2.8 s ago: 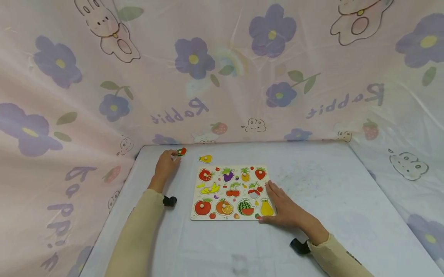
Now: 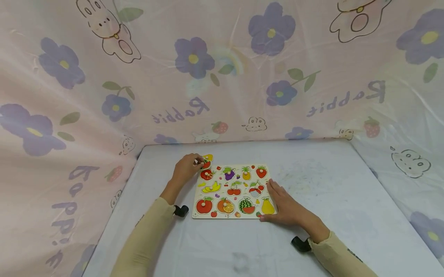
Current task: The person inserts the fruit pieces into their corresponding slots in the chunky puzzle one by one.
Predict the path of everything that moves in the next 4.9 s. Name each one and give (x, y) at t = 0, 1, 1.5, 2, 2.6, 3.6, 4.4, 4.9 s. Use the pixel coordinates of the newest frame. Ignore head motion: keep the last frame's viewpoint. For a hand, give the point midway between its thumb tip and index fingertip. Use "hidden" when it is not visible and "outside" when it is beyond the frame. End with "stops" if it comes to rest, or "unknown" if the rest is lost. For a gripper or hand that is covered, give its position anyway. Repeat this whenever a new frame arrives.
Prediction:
watermelon puzzle piece: (204, 164) (225, 178) (235, 188) (243, 198) (246, 205) stops
left hand: (205, 164) (227, 178) (237, 188) (245, 198) (249, 205) (249, 209) (240, 191) (223, 173)

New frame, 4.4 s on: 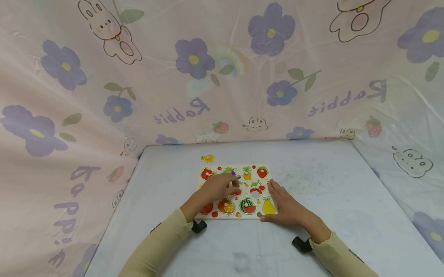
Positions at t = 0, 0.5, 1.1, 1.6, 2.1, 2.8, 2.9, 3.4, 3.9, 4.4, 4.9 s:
yellow pear puzzle piece: (208, 158) (208, 158) (208, 158) (210, 158) (209, 158) (210, 158) (210, 158) (210, 158) (211, 158) (216, 160) (223, 164)
left hand: (240, 191) (224, 173) (213, 160) (209, 159) (209, 159) (210, 159) (210, 159) (210, 159) (212, 158) (217, 159) (225, 163)

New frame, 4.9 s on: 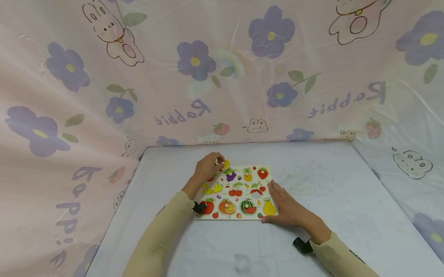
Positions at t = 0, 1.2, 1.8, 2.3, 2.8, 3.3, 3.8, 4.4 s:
yellow pear puzzle piece: (224, 165) (248, 180) (257, 188) (263, 195) (268, 202) (269, 206) stops
left hand: (226, 164) (250, 180) (259, 188) (265, 195) (270, 202) (272, 206) stops

